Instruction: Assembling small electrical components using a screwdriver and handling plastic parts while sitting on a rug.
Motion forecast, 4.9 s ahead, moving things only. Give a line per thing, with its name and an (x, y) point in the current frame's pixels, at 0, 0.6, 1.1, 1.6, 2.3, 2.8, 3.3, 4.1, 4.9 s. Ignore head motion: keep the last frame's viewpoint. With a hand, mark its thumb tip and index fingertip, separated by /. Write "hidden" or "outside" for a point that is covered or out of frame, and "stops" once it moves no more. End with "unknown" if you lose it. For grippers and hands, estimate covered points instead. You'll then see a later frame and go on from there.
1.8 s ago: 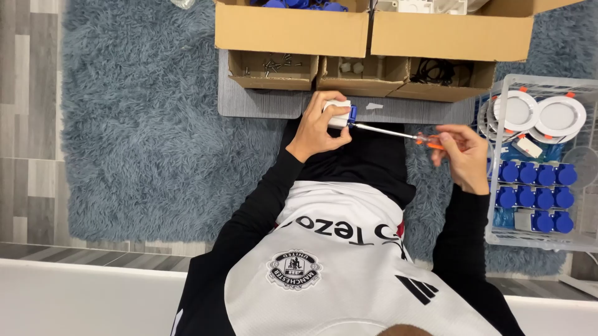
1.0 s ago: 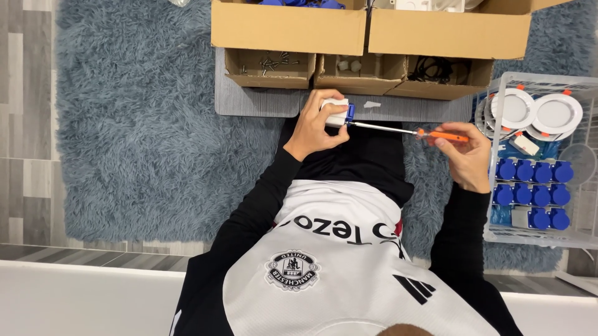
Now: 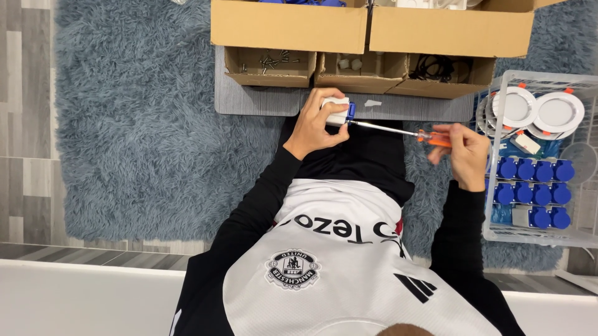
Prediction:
orange-handled screwdriver: (409, 133) (410, 132) (410, 135) (412, 134) (424, 132) (423, 125) (423, 122) (414, 128) (411, 129)
left hand: (344, 124)/(345, 107) (345, 124)/(345, 107) (344, 124)/(345, 108) (350, 124)/(346, 107) (319, 89)/(320, 88) (336, 106)/(332, 104) (344, 125)/(352, 96) (348, 123)/(347, 118) (350, 121)/(352, 115)
right hand: (452, 125)/(436, 128) (436, 147)/(446, 125) (440, 143)/(440, 138) (442, 149)/(449, 141) (453, 147)/(459, 140) (453, 145)/(458, 133) (470, 131)/(466, 124) (456, 129)/(454, 126) (439, 135)/(444, 127)

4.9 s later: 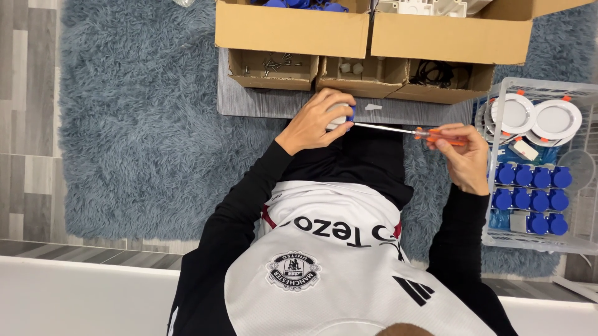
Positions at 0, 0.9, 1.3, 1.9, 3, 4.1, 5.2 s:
right hand: (439, 138)/(444, 131) (450, 127)/(431, 126) (430, 146)/(438, 133) (436, 137)/(437, 128) (449, 131)/(434, 130) (442, 139)/(438, 130) (436, 156)/(445, 148)

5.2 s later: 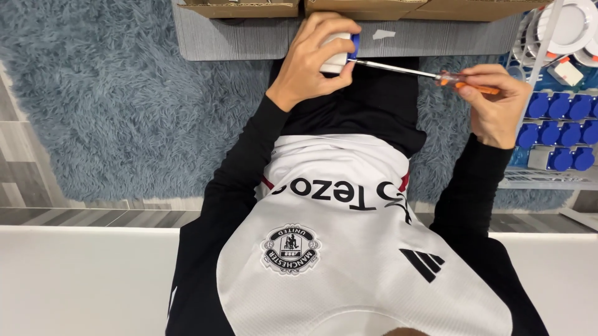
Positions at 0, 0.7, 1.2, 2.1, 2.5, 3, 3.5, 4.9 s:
orange-handled screwdriver: (427, 76) (447, 64) (450, 54) (445, 63) (435, 69) (435, 71) (431, 66) (426, 70)
left hand: (352, 63)/(352, 54) outside (352, 68)/(354, 32) (353, 70)/(351, 50) (349, 62)/(350, 52) (348, 63)/(352, 55) (347, 61)/(357, 52) (351, 59)/(358, 52)
right hand: (459, 91)/(472, 79) (483, 82)/(494, 73) (492, 81)/(497, 65) (501, 69)/(506, 67) (489, 70)/(493, 66) (492, 71)/(497, 69) (484, 61)/(475, 59) (458, 79)/(470, 60)

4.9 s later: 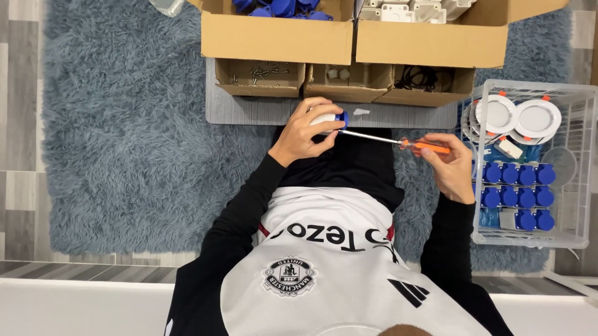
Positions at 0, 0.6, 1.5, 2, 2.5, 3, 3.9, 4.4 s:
orange-handled screwdriver: (396, 142) (394, 141) (394, 141) (396, 140) (397, 143) (403, 143) (409, 142) (410, 141)
left hand: (339, 130)/(343, 126) (335, 131)/(344, 124) (334, 130)/(342, 123) (334, 130)/(341, 124) (336, 129)/(341, 124) (340, 128)/(342, 116) (276, 73)/(280, 70) (284, 79)/(285, 71)
right hand: (421, 149)/(427, 135) (421, 144)/(424, 134) (422, 141)/(416, 135) (419, 150)/(429, 134) (428, 143)/(422, 141) (433, 149)/(432, 143) (443, 148)/(439, 142) (443, 151)/(440, 142)

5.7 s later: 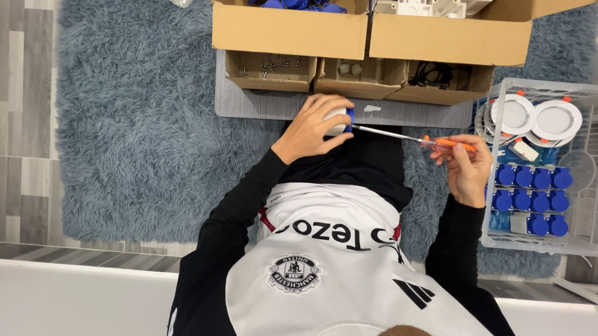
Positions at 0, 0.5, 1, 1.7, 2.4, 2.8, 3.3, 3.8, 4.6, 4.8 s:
right hand: (456, 146)/(456, 139) (452, 144)/(451, 138) (447, 136)/(439, 136) (441, 138)/(437, 131) (437, 141)/(438, 130) (442, 133)/(430, 133) (448, 133)/(433, 132) (433, 144)/(436, 135) (438, 138)/(429, 138) (436, 144)/(431, 141)

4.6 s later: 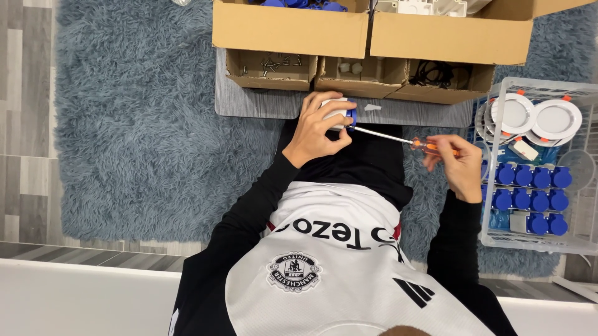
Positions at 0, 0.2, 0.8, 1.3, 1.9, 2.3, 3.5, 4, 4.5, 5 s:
orange-handled screwdriver: (406, 141) (407, 142) (407, 139) (407, 139) (409, 141) (408, 145) (407, 152) (347, 174) stops
right hand: (440, 138)/(430, 138) (437, 144)/(432, 141) (432, 144)/(432, 137) (430, 147)/(438, 138) (425, 152)/(433, 142) (436, 146)/(431, 142) (431, 152)/(427, 149) (367, 181)/(366, 171) (354, 124)/(349, 115) (353, 124)/(352, 119)

